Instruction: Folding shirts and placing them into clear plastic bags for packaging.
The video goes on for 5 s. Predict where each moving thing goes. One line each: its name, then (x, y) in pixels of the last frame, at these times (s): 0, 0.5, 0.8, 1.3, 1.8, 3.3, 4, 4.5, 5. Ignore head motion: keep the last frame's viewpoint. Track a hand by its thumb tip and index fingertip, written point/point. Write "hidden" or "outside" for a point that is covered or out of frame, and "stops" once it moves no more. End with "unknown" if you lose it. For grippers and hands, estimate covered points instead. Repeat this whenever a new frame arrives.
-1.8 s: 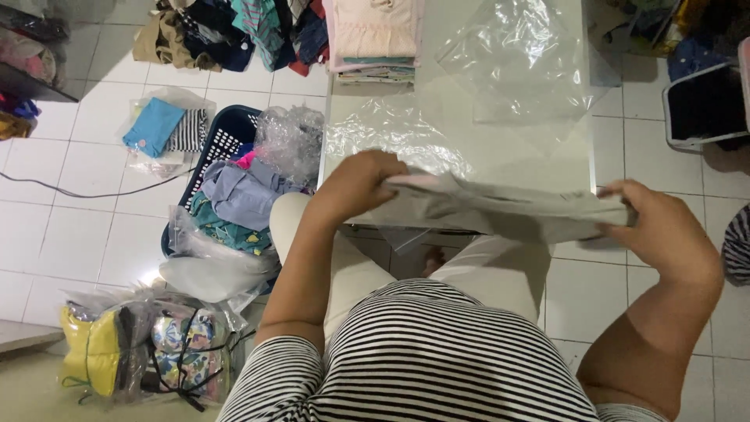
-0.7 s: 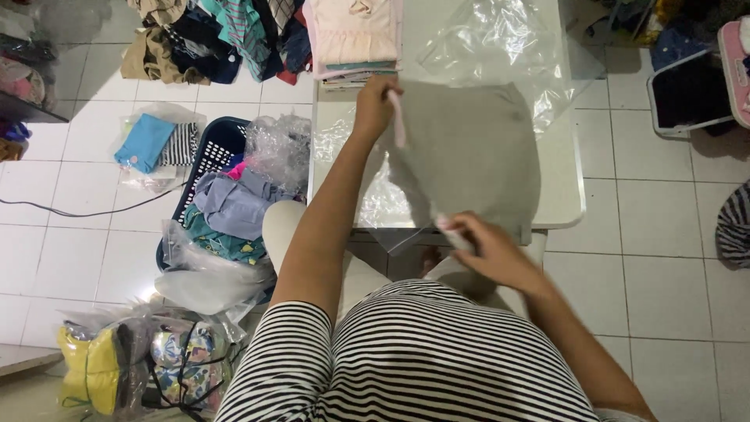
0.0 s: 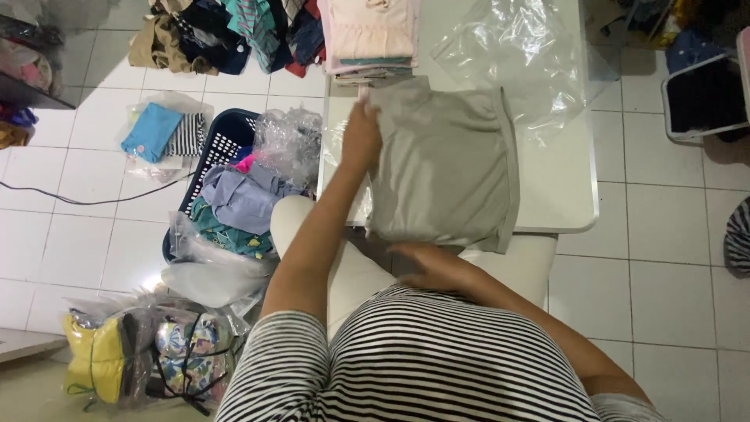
gray shirt with pink trim: (443, 166) (436, 166) (432, 168) (434, 169) (434, 181) (429, 156) stops
left hand: (368, 126)/(374, 116) (381, 177)/(376, 151) (379, 254)/(381, 262) (391, 247)/(374, 233) (383, 252)/(378, 253) (363, 210)/(357, 206) (355, 232)/(349, 227) (403, 212)/(386, 181) (379, 194)/(386, 180)
right hand: (402, 281)/(391, 252) (461, 231)/(471, 200) (482, 237)/(490, 222) (490, 253)/(512, 249) (506, 237)/(513, 246) (507, 193)/(519, 171) (509, 213)/(520, 193) (457, 203)/(472, 175) (430, 190)/(426, 171)

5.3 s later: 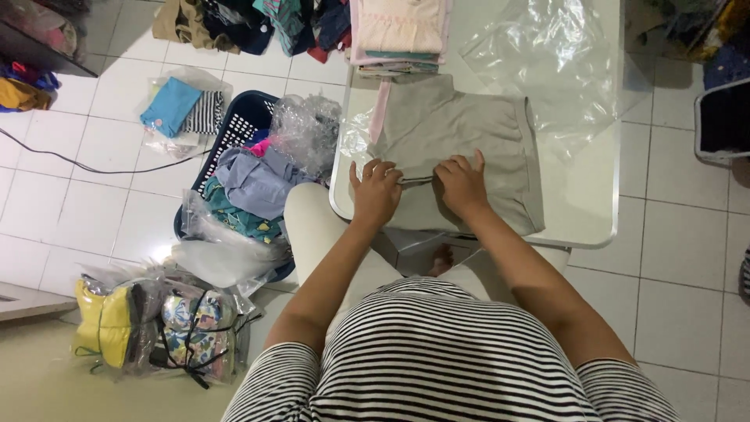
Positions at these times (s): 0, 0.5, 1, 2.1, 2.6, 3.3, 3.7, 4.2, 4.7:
gray shirt with pink trim: (455, 157) (456, 162) (445, 168) (457, 187) (459, 186) (456, 181) stops
left hand: (396, 185)/(400, 176) (421, 212)/(419, 187) (400, 149)/(400, 139) (376, 172)/(381, 151) (381, 185)/(386, 163) (396, 169)/(386, 157) (395, 165)/(388, 145) (407, 167)/(403, 147) (443, 202)/(440, 171)
right hand: (445, 178)/(437, 171) (436, 198)/(435, 172) (481, 145)/(488, 122) (521, 175)/(518, 170) (533, 175)/(531, 171) (453, 165)/(459, 156) (439, 170)/(444, 159) (488, 180)/(508, 164) (511, 172)/(524, 173)

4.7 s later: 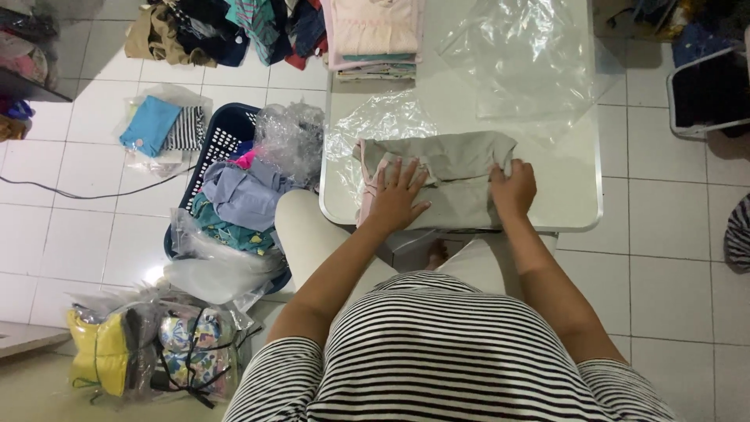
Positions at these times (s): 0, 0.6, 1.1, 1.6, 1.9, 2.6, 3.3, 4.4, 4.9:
gray shirt with pink trim: (443, 179) (454, 184) (447, 183) (447, 180) (445, 179) (448, 200) (534, 197) (546, 195) (546, 195)
clear plastic bag: (384, 122) (384, 122) (384, 122) (384, 122) (384, 122) (384, 122) (384, 122) (382, 191) (393, 193)
left hand: (430, 202)/(425, 172) (405, 160)/(419, 158) (427, 180)/(408, 157) (435, 188)/(432, 164) (406, 172)/(418, 183) (415, 159)/(439, 165) (522, 190)/(495, 168) (419, 237)/(412, 201) (430, 201)/(418, 184)
right hand: (495, 167)/(509, 167) (490, 156)/(496, 150) (448, 175)/(458, 152) (456, 181)/(494, 159) (454, 175)/(469, 150) (495, 193)/(491, 191) (554, 199)/(563, 184) (420, 234)/(428, 245) (440, 225)/(439, 230)

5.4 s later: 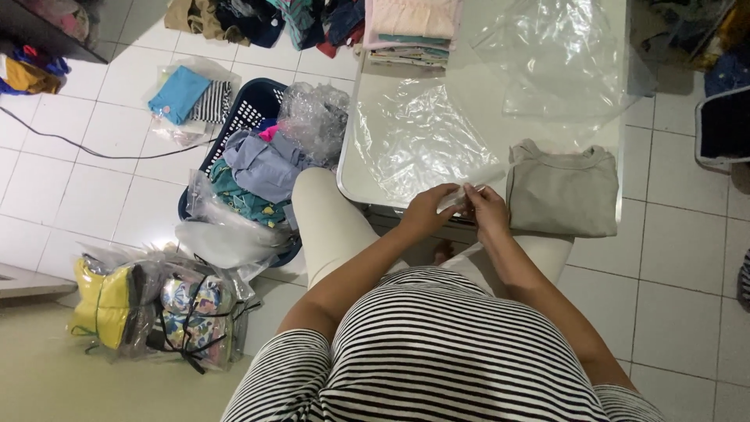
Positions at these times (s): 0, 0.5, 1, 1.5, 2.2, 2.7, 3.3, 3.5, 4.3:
gray shirt with pink trim: (564, 192) (564, 192) (564, 192) (564, 192) (564, 192) (564, 192) (553, 188) (552, 186) (545, 184)
clear plastic bag: (424, 148) (425, 149) (432, 147) (432, 146) (430, 141) (433, 142) (434, 134) (440, 129) (446, 128)
left hand: (456, 208)/(458, 184) (435, 215)/(438, 209) (445, 208)/(442, 202) (445, 208)/(440, 200) (424, 190)/(425, 184) (439, 214)/(443, 182) (457, 186)/(462, 184) (483, 181)/(468, 170) (495, 202)/(487, 160)
right hand: (466, 185)/(469, 197) (460, 187)/(463, 199) (453, 197)/(456, 213) (452, 202)/(460, 197) (466, 205)/(461, 211) (471, 192)/(475, 185) (581, 184)/(618, 174) (574, 187)/(606, 182) (574, 187)/(566, 182)

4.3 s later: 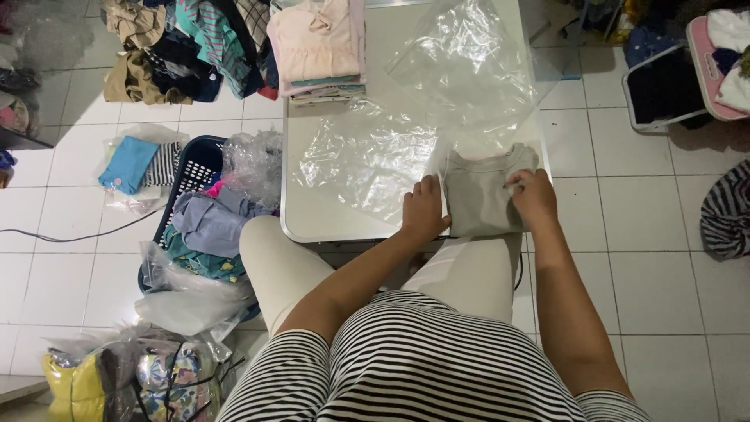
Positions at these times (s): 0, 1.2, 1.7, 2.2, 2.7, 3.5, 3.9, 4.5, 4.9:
gray shirt with pink trim: (490, 192) (481, 191) (486, 189) (507, 197) (530, 199) (527, 209) (490, 218) (464, 221) (476, 217)
clear plastic bag: (373, 162) (371, 166) (356, 174) (376, 130) (478, 118) (440, 151) (439, 156) (419, 144) (423, 146)
left hand: (448, 217)/(433, 178) (450, 227)/(436, 186) (389, 223)/(392, 217) (400, 167)/(400, 148) (465, 160)/(472, 163) (428, 216)/(439, 206) (447, 229)/(453, 206) (426, 212)/(448, 192) (434, 214)/(459, 195)
right hand: (518, 190)/(510, 186) (469, 207)/(477, 193) (486, 194)/(496, 190) (511, 196)/(513, 204) (533, 206)/(536, 208) (529, 216)/(536, 212) (495, 223)/(494, 207) (465, 234)/(474, 223) (472, 230)/(494, 211)

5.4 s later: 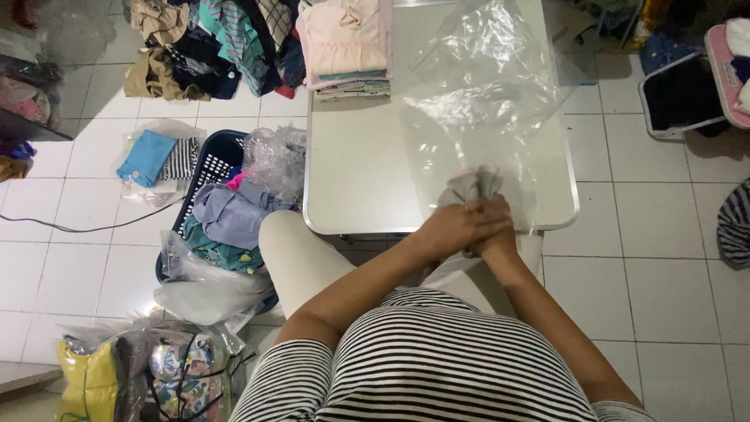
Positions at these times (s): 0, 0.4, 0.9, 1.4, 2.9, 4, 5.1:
gray shirt with pink trim: (473, 202) (470, 198) (443, 176) (432, 167) (454, 162) (448, 157) (445, 160)
clear plastic bag: (469, 158) (468, 163) (450, 176) (448, 190) (456, 185) (452, 185) (445, 190)
left hand: (486, 224)/(508, 221) (440, 225)/(432, 193) (452, 250)/(440, 237) (432, 261)/(428, 253) (426, 265)/(421, 257) (419, 264)/(416, 258) (437, 148)/(438, 131)
right hand: (471, 218)/(478, 209) (475, 206)/(482, 198) (430, 175)/(447, 169) (427, 175)/(443, 163) (451, 160)/(473, 139) (443, 178)/(453, 164) (460, 150)/(473, 128)

